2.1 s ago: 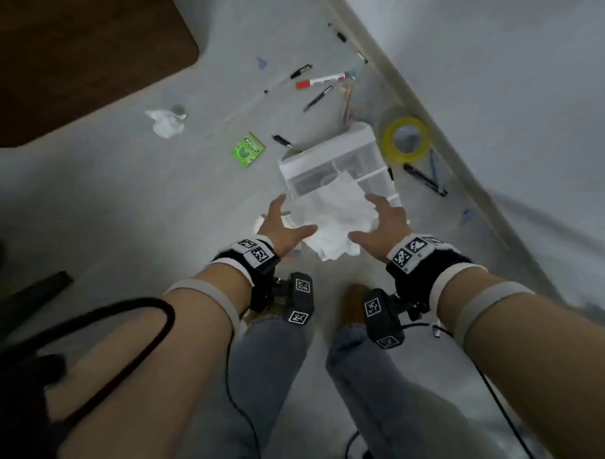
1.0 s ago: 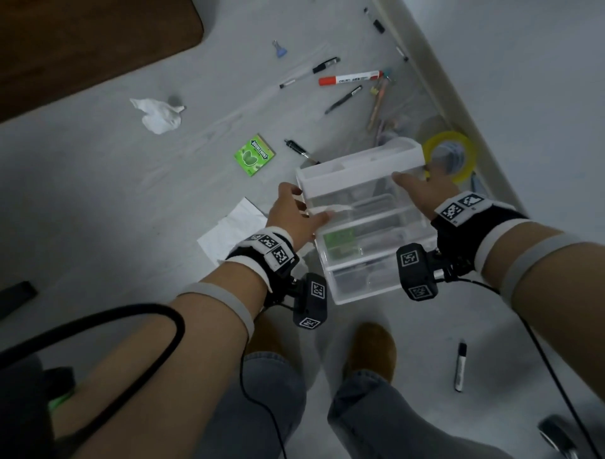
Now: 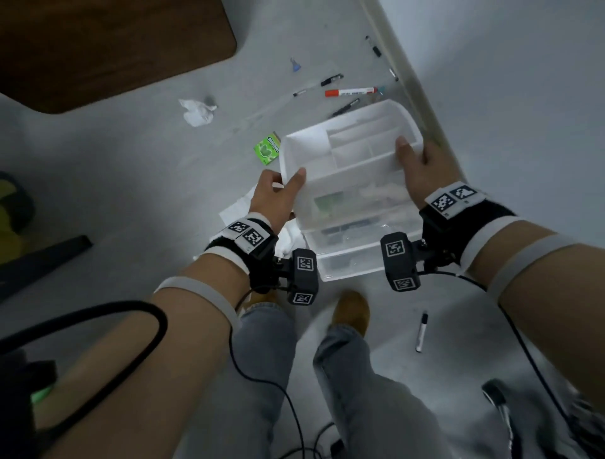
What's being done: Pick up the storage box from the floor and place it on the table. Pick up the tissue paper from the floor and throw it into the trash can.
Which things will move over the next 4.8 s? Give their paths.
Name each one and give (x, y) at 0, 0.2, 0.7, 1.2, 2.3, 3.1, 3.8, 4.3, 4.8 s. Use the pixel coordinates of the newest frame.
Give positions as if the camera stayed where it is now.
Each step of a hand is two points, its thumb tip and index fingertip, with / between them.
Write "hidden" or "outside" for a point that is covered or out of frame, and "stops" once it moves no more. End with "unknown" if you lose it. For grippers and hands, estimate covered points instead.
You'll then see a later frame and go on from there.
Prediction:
white plastic drawer storage box: (352, 189) (320, 175) hidden hidden hidden hidden hidden hidden hidden
large white tissue paper: (238, 210) (238, 210) (238, 210) (238, 210) (238, 210) (238, 210) (238, 210) (268, 222) (232, 158)
left hand: (304, 166)/(291, 184) (234, 166)/(220, 188) unknown
right hand: (401, 141)/(400, 157) (412, 83)/(419, 128) unknown

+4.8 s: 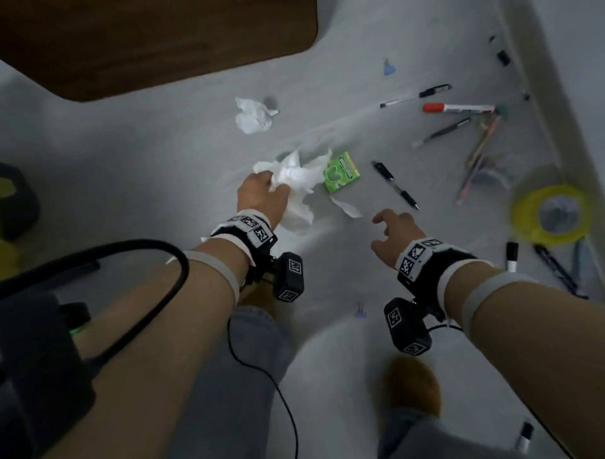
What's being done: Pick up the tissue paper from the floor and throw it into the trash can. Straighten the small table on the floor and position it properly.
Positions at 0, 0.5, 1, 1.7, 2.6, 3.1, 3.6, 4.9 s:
large white tissue paper: (295, 182) (273, 156) (369, 151) outside outside outside outside hidden
small white tissue scrap: (346, 206) (330, 213) (398, 158) hidden hidden hidden hidden hidden
small dark wooden folding table: (161, 40) (161, 40) (161, 40) (161, 40) (161, 40) (161, 40) (161, 40) outside
left hand: (280, 186)/(273, 196) (264, 137)/(260, 101) (371, 138)/(357, 138) outside outside outside outside outside
right hand: (372, 241)/(376, 220) (342, 211)/(343, 204) (402, 165)/(404, 164) outside outside outside outside outside

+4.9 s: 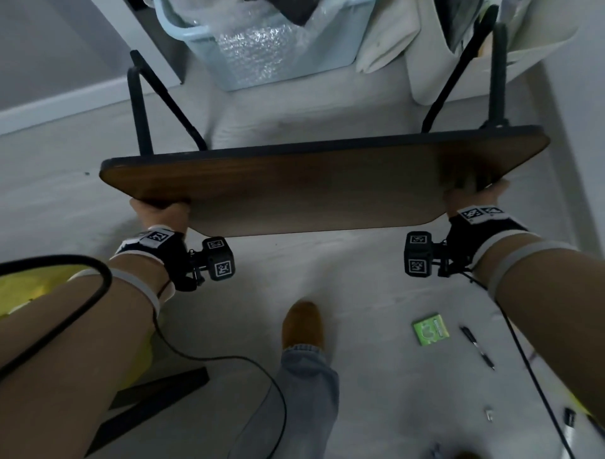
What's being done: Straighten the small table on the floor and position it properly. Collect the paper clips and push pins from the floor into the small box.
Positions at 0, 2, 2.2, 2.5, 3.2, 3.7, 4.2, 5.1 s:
small dark wooden folding table: (321, 182) hidden (290, 124) stops
green gum pack: (430, 329) (430, 329) (430, 329) (430, 329) (430, 329) (454, 330) (496, 340) (441, 351)

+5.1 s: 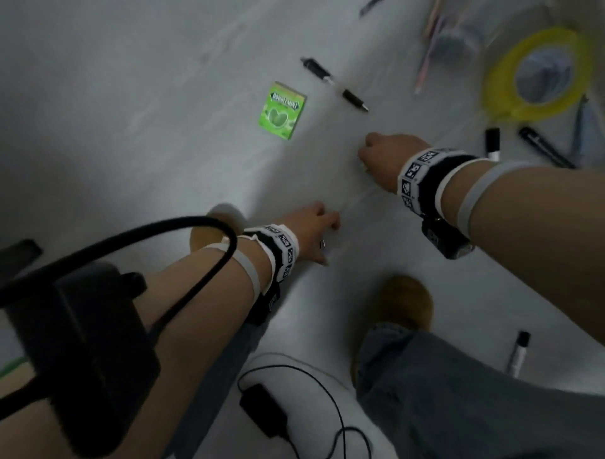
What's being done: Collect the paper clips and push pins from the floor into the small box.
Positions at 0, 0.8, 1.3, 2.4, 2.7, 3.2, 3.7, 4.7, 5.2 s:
blue binder clip: (323, 242) (352, 131) (383, 9) hidden hidden hidden hidden hidden hidden
left hand: (326, 264)/(331, 228) (331, 158)/(331, 150) outside outside outside outside outside outside/(596, 152) (544, 202)/(540, 206)
right hand: (380, 170)/(372, 159) (383, 136)/(369, 123) outside outside outside outside outside (573, 241)/(590, 232) (586, 241)/outside

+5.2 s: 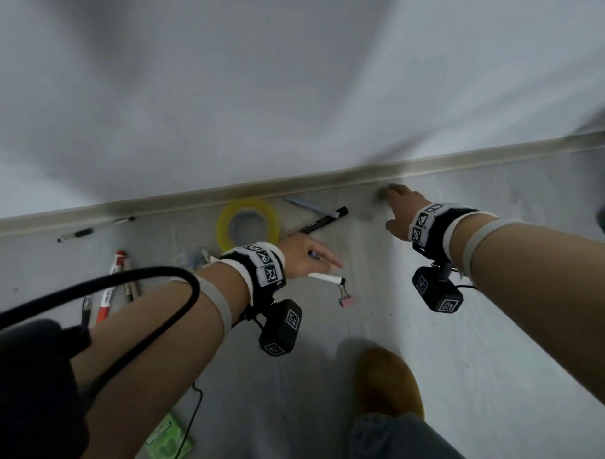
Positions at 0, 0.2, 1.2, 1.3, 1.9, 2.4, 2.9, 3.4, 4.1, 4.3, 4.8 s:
small round clear plastic box: (189, 260) (189, 260) (189, 260) (187, 261) (173, 265) (162, 268) (43, 378) (38, 388) (47, 384) (34, 389) (39, 396)
blue binder clip: hidden hidden (374, 278) (342, 287) hidden hidden hidden hidden hidden hidden hidden
left hand: (338, 267)/(342, 265) (343, 289)/(349, 280) (339, 262)/(339, 258) (331, 258)/(337, 267) (177, 249)/(174, 267) (104, 317)/(130, 325) outside/(51, 411) outside/(48, 421) outside/(42, 445) outside/(47, 427) outside/(32, 442)
right hand: (392, 223)/(383, 190) (396, 229)/(387, 207) (370, 279)/(365, 261) (341, 284)/(334, 262) (187, 268)/(189, 243) (136, 297)/(130, 262) (10, 401)/(16, 399) outside/(19, 394) (36, 432)/outside (23, 430)/(22, 368) outside/(4, 410)

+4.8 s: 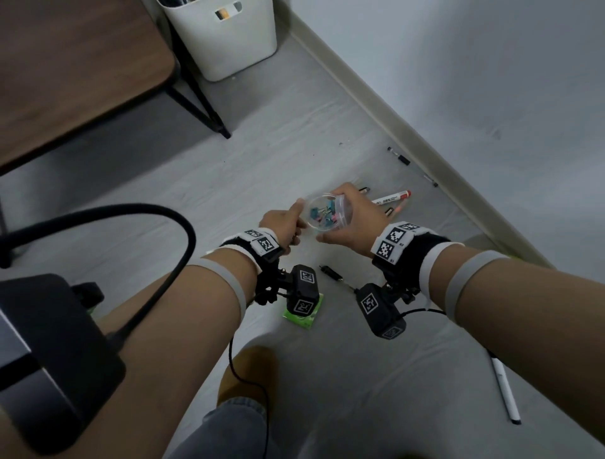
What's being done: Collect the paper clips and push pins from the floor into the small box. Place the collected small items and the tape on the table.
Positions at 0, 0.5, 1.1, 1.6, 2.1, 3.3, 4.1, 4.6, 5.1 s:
green gum pack: (302, 315) (302, 315) (302, 315) (302, 315) (302, 315) (297, 313) (381, 274) (360, 339) (329, 402)
yellow tape roll: (514, 280) (514, 280) (514, 280) (514, 280) (514, 280) (514, 280) (517, 281) (468, 317) (409, 379)
small round clear plastic box: (326, 212) (342, 214) (333, 205) (333, 227) (338, 225) (306, 293) (410, 258) (384, 317) (363, 362)
left hand: (300, 197)/(303, 226) (315, 181)/(334, 187) (322, 185)/(334, 205) (342, 201)/(346, 220) (346, 215)/(342, 212) (317, 280)/(304, 280) (414, 248)/(400, 238) (389, 305)/(373, 300) (372, 338)/(331, 319)
right hand: (315, 241)/(329, 203) (327, 238)/(347, 208) (319, 230)/(338, 200) (321, 239)/(337, 209) (329, 219)/(356, 235) (319, 303)/(314, 300) (466, 286)/(495, 259) (434, 355)/(433, 329) (434, 455)/(483, 433)

